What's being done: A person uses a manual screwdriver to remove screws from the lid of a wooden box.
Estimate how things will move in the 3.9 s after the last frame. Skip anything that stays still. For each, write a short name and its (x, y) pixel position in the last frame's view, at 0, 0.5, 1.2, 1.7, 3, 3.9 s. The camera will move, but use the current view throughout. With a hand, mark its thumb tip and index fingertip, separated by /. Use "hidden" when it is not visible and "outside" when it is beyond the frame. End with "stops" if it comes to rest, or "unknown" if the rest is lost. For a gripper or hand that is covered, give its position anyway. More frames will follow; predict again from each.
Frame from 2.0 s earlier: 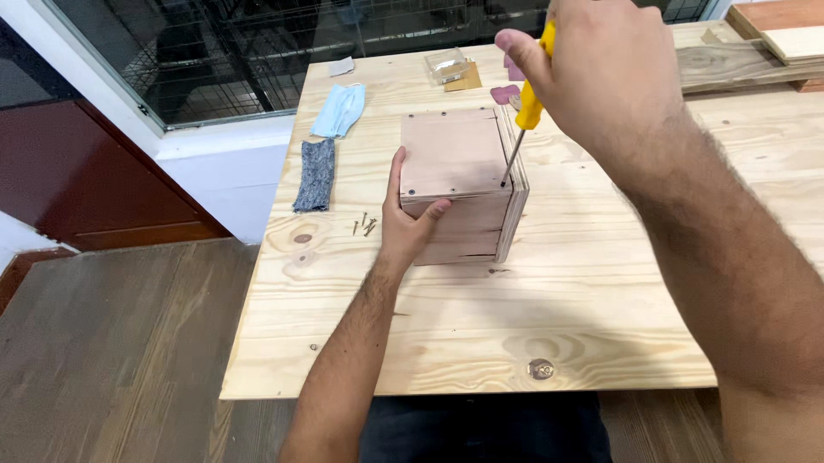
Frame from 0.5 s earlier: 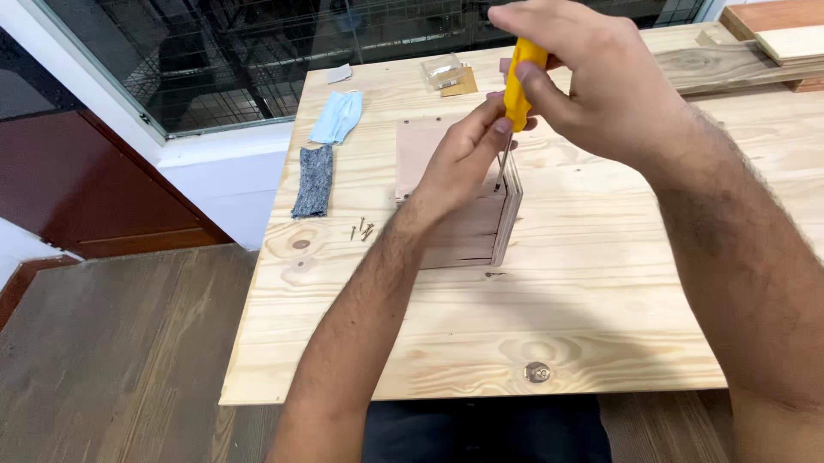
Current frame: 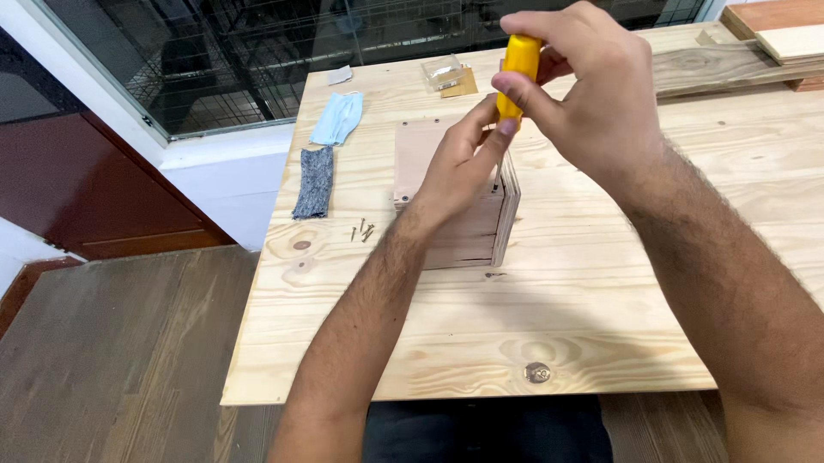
left hand: (511, 116)/(529, 92) (504, 116)/(528, 100) (508, 111)/(526, 104) (524, 118)/(542, 114) (530, 124)/(521, 111) (528, 145)/(513, 107)
right hand: (497, 77)/(504, 26) (514, 64)/(495, 30) (518, 67)/(512, 14) (527, 73)/(511, 25) (513, 63)/(507, 10) (510, 77)/(499, 10)

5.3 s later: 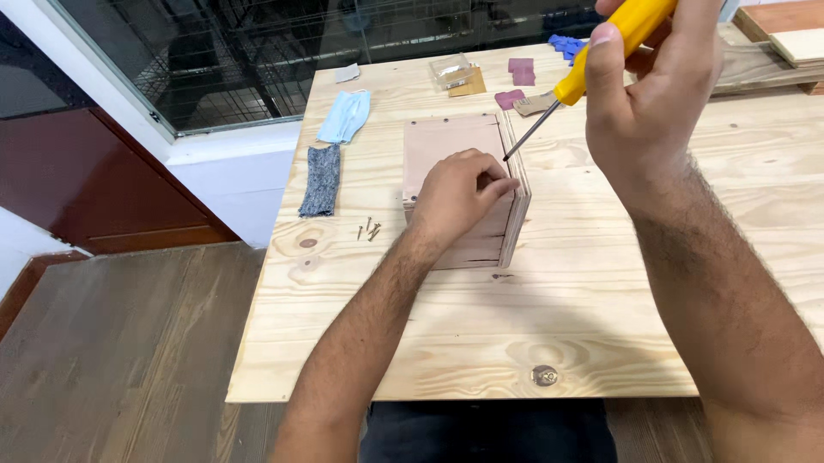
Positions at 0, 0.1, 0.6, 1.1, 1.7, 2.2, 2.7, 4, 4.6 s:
yellow-handled screwdriver: (575, 82) (575, 85) (509, 113) (480, 124) (465, 124) (453, 121) (453, 123) (473, 116) (463, 116)
small metal screw: (507, 184) (496, 165) hidden hidden hidden hidden hidden hidden hidden
left hand: (513, 183)/(503, 189) (500, 161)/(479, 172) (380, 212)/(365, 219) (379, 227)/(369, 229) (439, 132)/(453, 117) (462, 134)/(465, 130) (452, 129)/(477, 133) (481, 125)/(485, 122) (467, 125)/(484, 126)
right hand: (613, 23)/outside (612, 24)/(624, 4) (513, 61)/(530, 13) (484, 89)/(488, 36) (466, 89)/(460, 32) (431, 83)/(428, 37) (432, 71)/(427, 52) (473, 15)/(495, 56) outside/(470, 49)

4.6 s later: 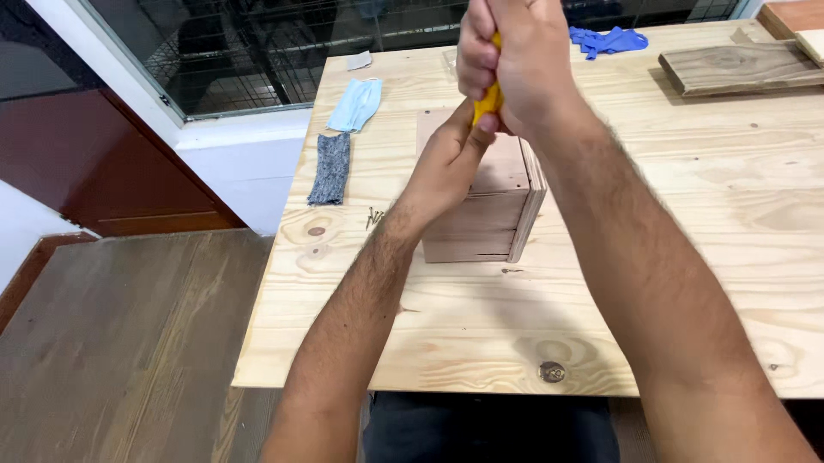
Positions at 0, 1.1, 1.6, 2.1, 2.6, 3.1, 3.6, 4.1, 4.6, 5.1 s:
yellow-handled screwdriver: (485, 105) (465, 101) (485, 111) (492, 104) (479, 106) (470, 105) (467, 111) (476, 102) (471, 107) (476, 99)
left hand: (489, 115)/(504, 117) (473, 108)/(487, 91) (497, 115)/(496, 120) (496, 117)/(500, 117) (488, 113)/(489, 127) (482, 111)/(489, 114) (484, 121)/(487, 117) (487, 109)/(493, 106) (488, 114)/(494, 107) (486, 102)/(494, 93)
right hand: outside/(497, 35) outside/(468, 42) outside/(507, 48) outside/(526, 39) (475, 7)/(496, 38) outside/(474, 34) outside/(474, 42) outside/(491, 34) outside/(486, 41) outside/(488, 33)

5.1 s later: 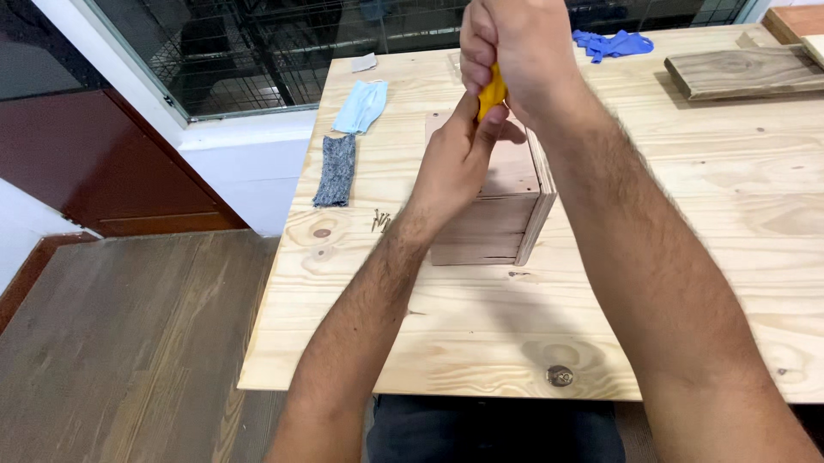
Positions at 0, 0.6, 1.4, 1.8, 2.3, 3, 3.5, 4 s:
left hand: (500, 106)/(506, 97) (486, 113)/(510, 107) (488, 113)/(502, 86) (493, 114)/(487, 128) (500, 113)/(463, 121) (481, 103)/(507, 107) (477, 101)/(498, 87) (488, 101)/(498, 98)
right hand: outside/(503, 38) (457, 8)/(490, 46) outside/(504, 39) (448, 40)/(502, 48) (462, 94)/(471, 19) (477, 61)/(462, 17) (520, 25)/(467, 4) (500, 31)/(472, 7)

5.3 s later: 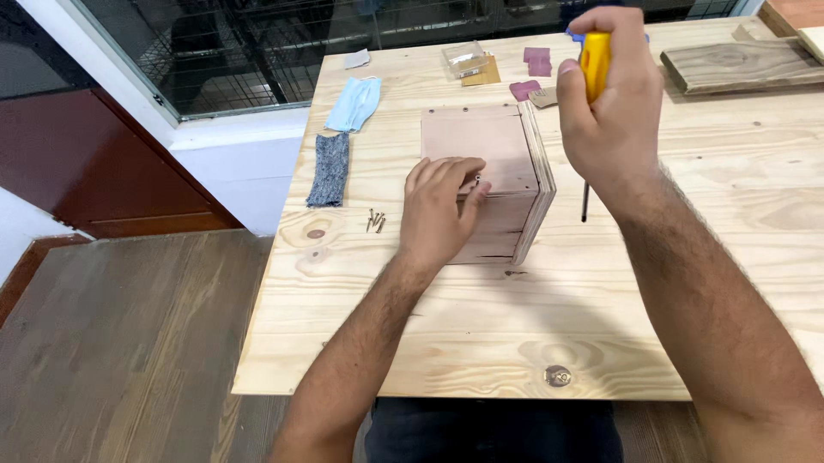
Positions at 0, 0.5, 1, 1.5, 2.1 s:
yellow-handled screwdriver: (591, 109) (577, 206) (576, 213) (603, 175) (487, 115)
left hand: (485, 184)/(482, 168) (484, 168)/(466, 172) (390, 226)/(386, 221) (430, 222)/(429, 198) (453, 226)/(447, 220)
right hand: (576, 66)/(578, 31) (528, 180)/(537, 153) (532, 210)/(546, 167) (565, 168)/(574, 149) (488, 36)/(498, 34)

